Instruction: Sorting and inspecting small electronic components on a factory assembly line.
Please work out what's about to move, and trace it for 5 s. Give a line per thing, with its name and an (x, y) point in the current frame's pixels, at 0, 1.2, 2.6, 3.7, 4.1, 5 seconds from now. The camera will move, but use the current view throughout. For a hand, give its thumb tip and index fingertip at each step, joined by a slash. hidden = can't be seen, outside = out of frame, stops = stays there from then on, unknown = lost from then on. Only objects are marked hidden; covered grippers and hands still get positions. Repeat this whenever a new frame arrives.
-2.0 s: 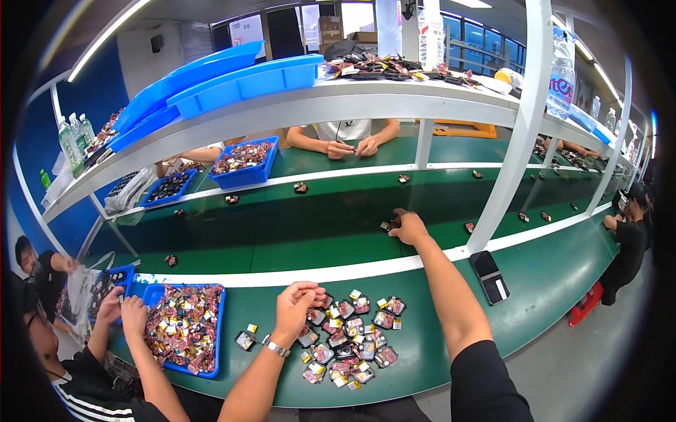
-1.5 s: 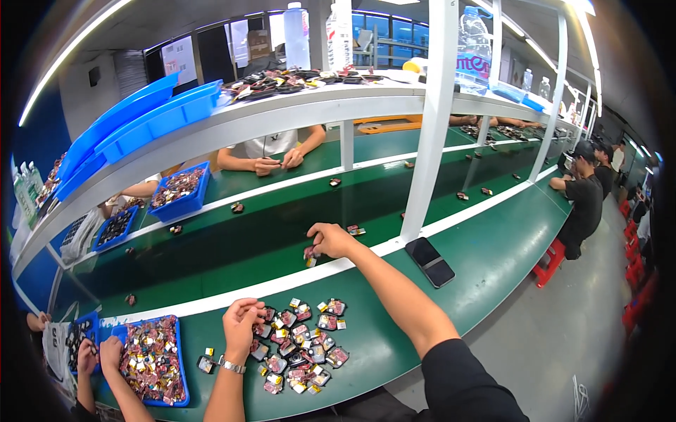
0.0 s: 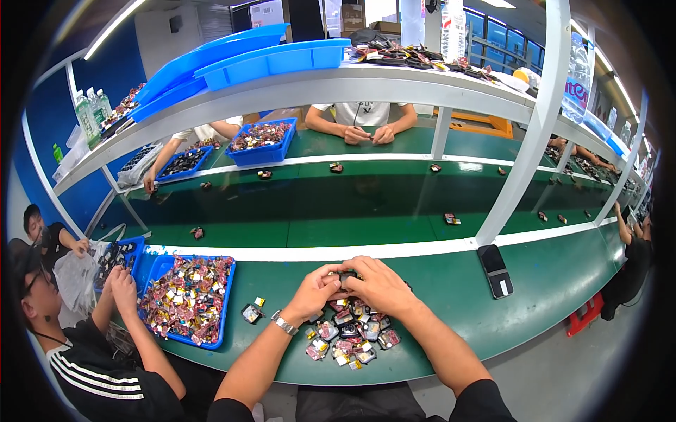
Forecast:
right hand: (352, 292)/(349, 284) (349, 290)/(348, 287) (343, 286)/(341, 279) (346, 284)/(345, 275) (350, 285)/(347, 275) (349, 281)/(349, 270)

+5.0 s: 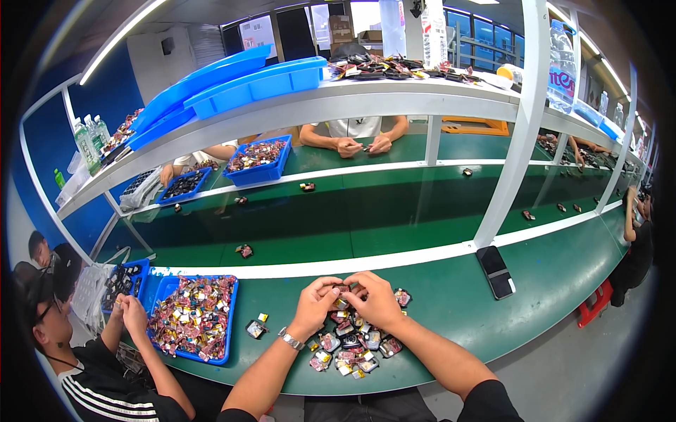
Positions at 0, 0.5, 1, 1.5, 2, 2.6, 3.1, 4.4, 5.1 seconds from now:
black casing with red circuit board: (343, 292) (344, 289) (342, 289) (387, 238) (414, 235) stops
black casing with red circuit board: (244, 251) (244, 251) (244, 251) (244, 251) (239, 255) (303, 309) (339, 303) (342, 301) (346, 298)
left hand: (337, 289)/(341, 282) (339, 291)/(341, 282) (339, 293)/(341, 281) (325, 281)/(327, 276) (304, 277)/(301, 273) (330, 282)/(344, 290) (339, 293)/(347, 283) stops
right hand: (348, 292)/(347, 282) (347, 290)/(348, 280) (347, 290)/(347, 281) (392, 229)/(397, 223) (268, 259)/(281, 244) (354, 303)/(342, 275) (349, 307)/(349, 297) (347, 301)/(346, 296) (347, 301)/(345, 295)

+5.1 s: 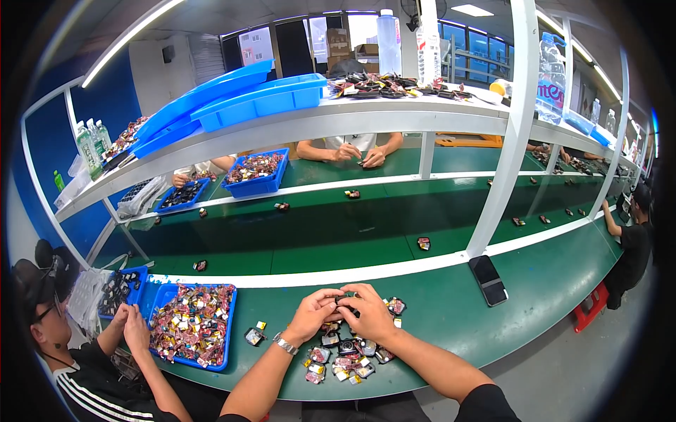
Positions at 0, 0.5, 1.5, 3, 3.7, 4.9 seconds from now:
black casing with red circuit board: (344, 302) (340, 301) (344, 298) (340, 302) (374, 261) (416, 248)
black casing with red circuit board: (200, 265) (200, 265) (200, 265) (200, 265) (200, 265) (185, 263)
left hand: (335, 302)/(342, 293) (332, 302)/(339, 290) (334, 300)/(340, 290) (335, 298)/(339, 291) (323, 291)/(324, 284) (334, 302)/(334, 297)
right hand: (344, 310)/(342, 303) (343, 309)/(340, 300) (347, 305)/(343, 298) (344, 303)/(343, 293) (367, 258)/(371, 254) (262, 254)/(264, 236)

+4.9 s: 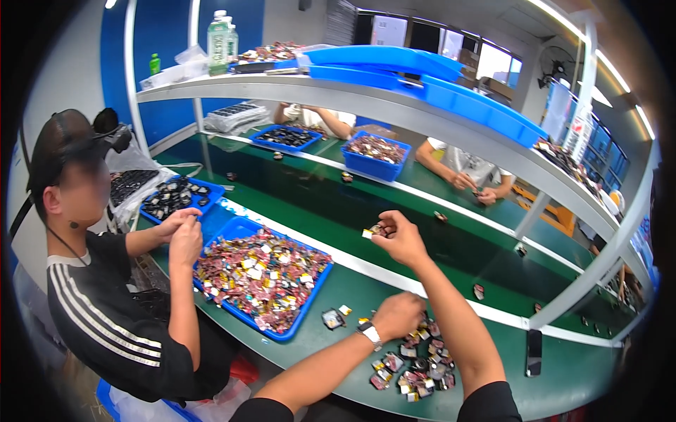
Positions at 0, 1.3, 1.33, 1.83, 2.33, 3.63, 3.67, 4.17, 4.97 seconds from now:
black casing with red circuit board: (376, 230) (487, 321) (487, 321) (490, 322) (492, 326) (497, 325) (497, 325) (503, 324) (503, 326)
left hand: (418, 314)/(418, 310) (424, 315)/(430, 308) (424, 315)/(430, 308) (425, 317)/(432, 308) (426, 322)/(434, 310) (419, 314)/(426, 307) stops
right hand: (377, 239)/(384, 221) (434, 324)/(438, 321) (434, 325)/(439, 322) (432, 328)/(434, 322) (431, 328)/(432, 324) (424, 325)/(424, 316) (424, 325)/(424, 316) (432, 321)/(433, 313) (431, 321)/(437, 315)

